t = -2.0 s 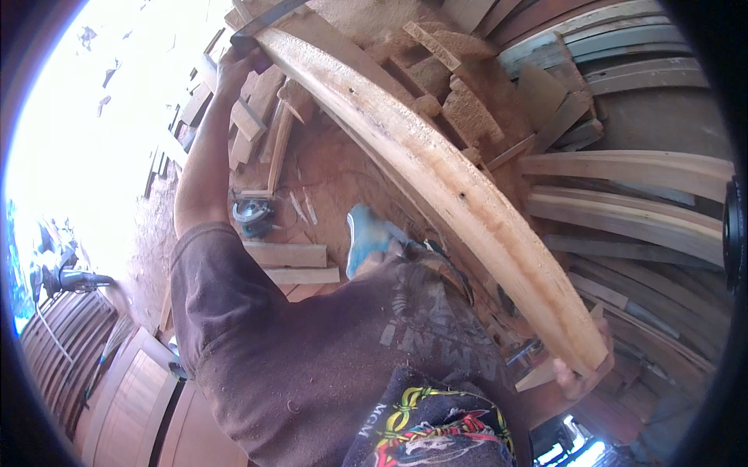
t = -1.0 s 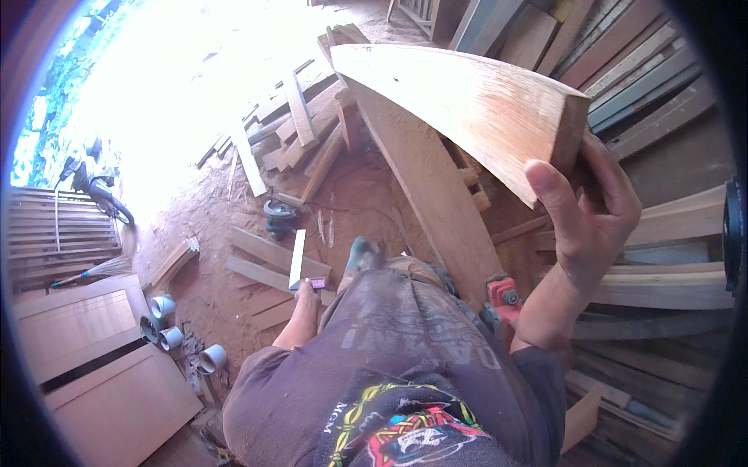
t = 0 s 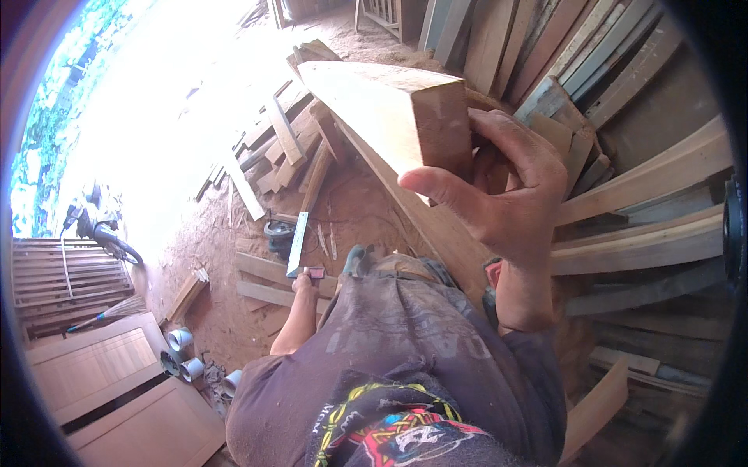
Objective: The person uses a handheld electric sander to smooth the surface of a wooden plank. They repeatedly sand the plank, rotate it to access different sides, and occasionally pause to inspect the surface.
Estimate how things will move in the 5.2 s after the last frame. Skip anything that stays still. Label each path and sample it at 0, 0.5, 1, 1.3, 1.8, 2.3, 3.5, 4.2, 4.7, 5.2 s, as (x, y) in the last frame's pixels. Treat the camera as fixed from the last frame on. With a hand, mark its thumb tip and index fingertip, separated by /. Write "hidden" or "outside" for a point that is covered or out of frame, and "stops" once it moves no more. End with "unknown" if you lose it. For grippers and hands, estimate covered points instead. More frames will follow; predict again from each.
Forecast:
long pale wooden plank: (386, 107) (373, 109) (369, 111) (371, 115) (387, 170) (392, 175) (359, 125) (334, 97) (362, 130) (351, 125)
metal try square with red handle: (298, 250) (296, 246) (296, 246) (297, 243) (316, 238) (347, 227) (354, 152) (362, 162) (358, 152) (279, 180)
red electric planer-sander: (493, 280) (493, 280) (493, 280) (493, 280) (493, 280) (504, 291) (329, 112) (283, 74) (285, 64) (288, 64)
left hand: (308, 268)/(304, 267) (305, 263)/(302, 263) (304, 262)/(301, 262) (304, 261)/(302, 261) (313, 252)/(313, 250) (334, 225)/(334, 230) (364, 145)/(368, 156) (374, 159)/(376, 160) (371, 150)/(367, 163) (276, 192)/(277, 194)
right hand: (403, 170)/(438, 112) (393, 190)/(437, 121) (392, 198)/(432, 129) (402, 203)/(443, 143) (456, 274)/(471, 258) (494, 285)/(515, 264) (396, 136)/(402, 158) (345, 85)/(353, 104) (308, 48)/(313, 67) (350, 68)/(355, 90)

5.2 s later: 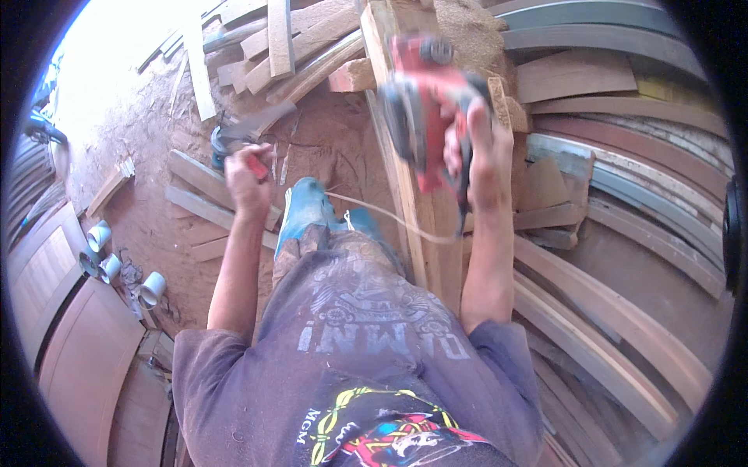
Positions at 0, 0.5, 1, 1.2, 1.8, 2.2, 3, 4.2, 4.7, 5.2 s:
long pale wooden plank: (392, 123) (392, 123) (392, 123) (392, 123) (392, 123) (392, 123) (392, 123) (429, 147) (392, 121) (364, 158)
metal try square with red handle: (255, 128) (379, 42) (391, 47) (383, 43) (236, 78) (239, 80) (218, 112) (468, 125) (275, 154) (301, 218)
red electric planer-sander: (430, 111) (445, 248) (435, 231) (432, 205) (417, 128) (407, 88) (385, 3) (449, 350) (446, 337) (446, 342)
left hand: (247, 147)/(248, 147) (358, 75)/(352, 58) (364, 70)/(363, 58) (363, 73)/(362, 60) (246, 113)/(238, 105) (245, 120)/(237, 113) (227, 160)/(219, 153) (429, 170)/(428, 145) (293, 207)/(270, 178) (328, 238)/(319, 228)
right hand: (476, 103)/(446, 115) (460, 264)/(445, 269) (449, 249)/(439, 263) (443, 218)/(434, 237) (434, 125)/(424, 151) (428, 71)/(411, 93) outside (447, 350)/(432, 351) (450, 339)/(437, 340) (448, 316)/(452, 311)

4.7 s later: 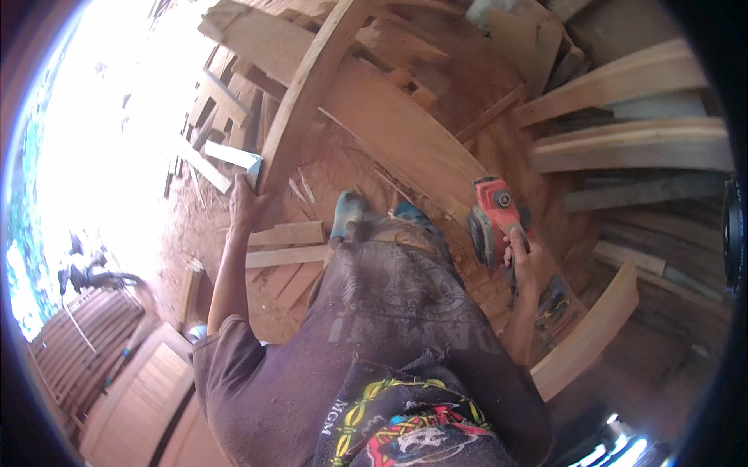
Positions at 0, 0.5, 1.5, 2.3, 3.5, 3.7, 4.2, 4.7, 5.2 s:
long pale wooden plank: (310, 82) (309, 121) (334, 102) (299, 36) (314, 82) (333, 88) (338, 106) (343, 108) (350, 114)
metal try square with red handle: (237, 158) (294, 195) (344, 152) (263, 113) (360, 71) (369, 100) (308, 139) (309, 136) (332, 76)
red electric planer-sander: (497, 222) (482, 217) (502, 230) stops
left hand: (275, 186)/(249, 179) (322, 197)/(319, 198) (373, 159)/(381, 150) (307, 108)/(321, 83) (344, 144)/(330, 119) (354, 161)/(339, 141) (319, 192)/(309, 182) (321, 186)/(312, 177) (320, 112)/(313, 106)
right hand: (516, 228)/(507, 243) (480, 194)/(488, 190) (401, 216)/(414, 161) (309, 115)/(337, 50) (380, 184)/(395, 134) (421, 198)/(429, 160) (437, 206)/(441, 173) (434, 204)/(442, 174) (422, 194)/(432, 165)

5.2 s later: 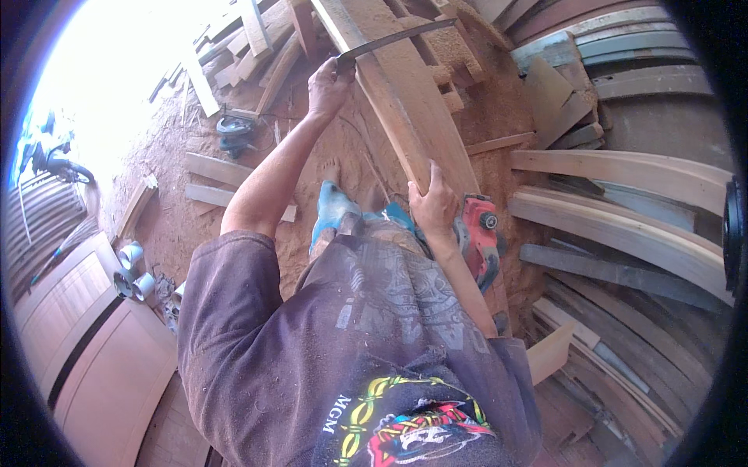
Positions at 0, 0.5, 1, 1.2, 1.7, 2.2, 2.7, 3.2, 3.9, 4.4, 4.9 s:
long pale wooden plank: (376, 84) (378, 91) (377, 87) (377, 87) (393, 113) (368, 62) (401, 106) (379, 73) (409, 137) (391, 104) (369, 50)
metal try square with red handle: (380, 43) (382, 47) (259, 72) (292, 122) (365, 130) (380, 136) (377, 137) (380, 138) (384, 143) (371, 135) (345, 93)
red electric planer-sander: (482, 239) (482, 239) (482, 239) (476, 243) (449, 232) (370, 120) (420, 208) (382, 131) (341, 42) (432, 199) (367, 84)
left hand: (352, 69)/(348, 61) (352, 70)/(354, 62) (281, 99)/(277, 98) (309, 116)/(309, 118) (386, 129)/(390, 133) (403, 140)/(404, 142) (400, 137)/(396, 145) (404, 148)/(405, 148) (408, 154)/(407, 161) (395, 144)/(398, 149) (371, 98)/(368, 105)
right hand: (412, 184)/(433, 161) (412, 186)/(434, 161) (486, 237)/(510, 231) (497, 249)/(477, 251) (473, 241)/(462, 253) (404, 72)/(407, 107) (471, 212)/(464, 238) (440, 138)/(437, 168) (361, 6)/(362, 40) (470, 228)/(464, 252) (429, 114)/(428, 147)

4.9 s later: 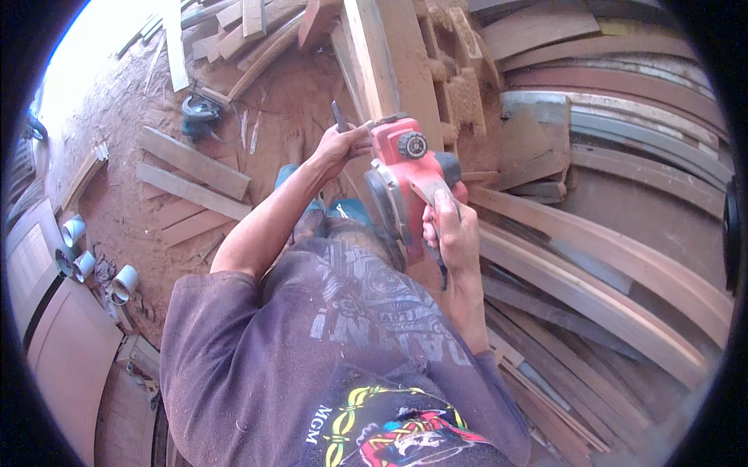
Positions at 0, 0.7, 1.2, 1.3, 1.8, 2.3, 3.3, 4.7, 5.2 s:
long pale wooden plank: (378, 76) (390, 137) (377, 58) (379, 58) (379, 68) (386, 144) (379, 124) (363, 40) (393, 156)
metal try square with red handle: (339, 117) (351, 122) (355, 126) (355, 125) (354, 131) (345, 157) (348, 158) (355, 152) (361, 130)
red electric planer-sander: (411, 181) (373, 20) outside outside (456, 113) (462, 280) (417, 241) (395, 124) (384, 63)
left hand: (366, 129)/(359, 135) (377, 135)/(378, 137) (383, 140)/(376, 142) (383, 138)/(378, 140) (380, 142)/(369, 148) (372, 161)/(370, 167) (373, 165)/(369, 170) (378, 174)/(380, 156) (390, 168)/(382, 145)
right hand: (440, 194)/(428, 222) outside/(395, 32) outside outside (516, 122)/(476, 124) (483, 302)/(460, 295) (438, 247)/(428, 263) (417, 112)/(400, 126) (405, 29)/(388, 53)

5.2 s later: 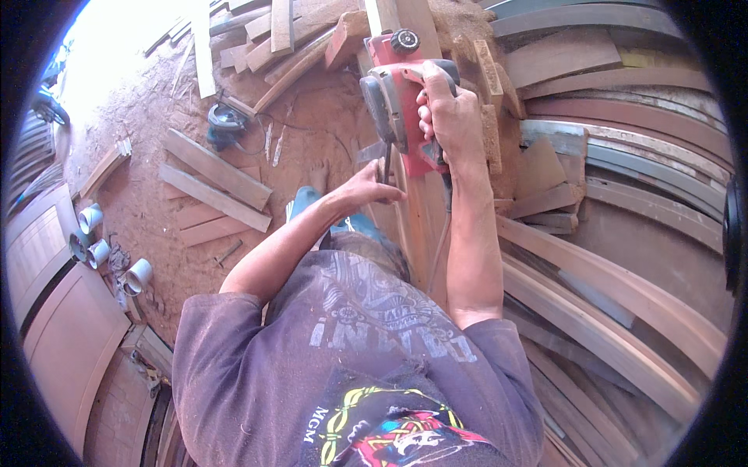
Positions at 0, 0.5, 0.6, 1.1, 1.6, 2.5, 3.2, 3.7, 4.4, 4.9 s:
long pale wooden plank: (409, 187) (400, 138) (402, 132) (400, 85) (402, 92) (396, 145) (396, 146) (405, 147) (422, 144) (435, 183)
metal try square with red handle: (381, 158) (389, 159) (391, 160) (393, 164) (394, 153) (353, 127) (251, 141) (452, 220) (474, 226) (467, 122)
red electric planer-sander: (406, 99) (391, 33) (389, 23) outside (477, 117) (439, 302) (460, 321) stops
left hand: (406, 196)/(401, 173) (417, 199)/(412, 179) (416, 201)/(415, 181) (419, 203)/(417, 183) (424, 195)/(417, 175) (377, 136)/(371, 137) (266, 190)/(266, 169) (404, 247)/(405, 229) (421, 263)/(423, 240) (403, 153)/(402, 132)
right hand: (426, 69)/(410, 90) outside/(403, 25) outside/(398, 14) outside (531, 131)/(499, 139) (448, 307)/(438, 311) (404, 261)/(431, 241) (414, 268)/(438, 254) (427, 280)/(452, 275) (437, 318)/(460, 314)

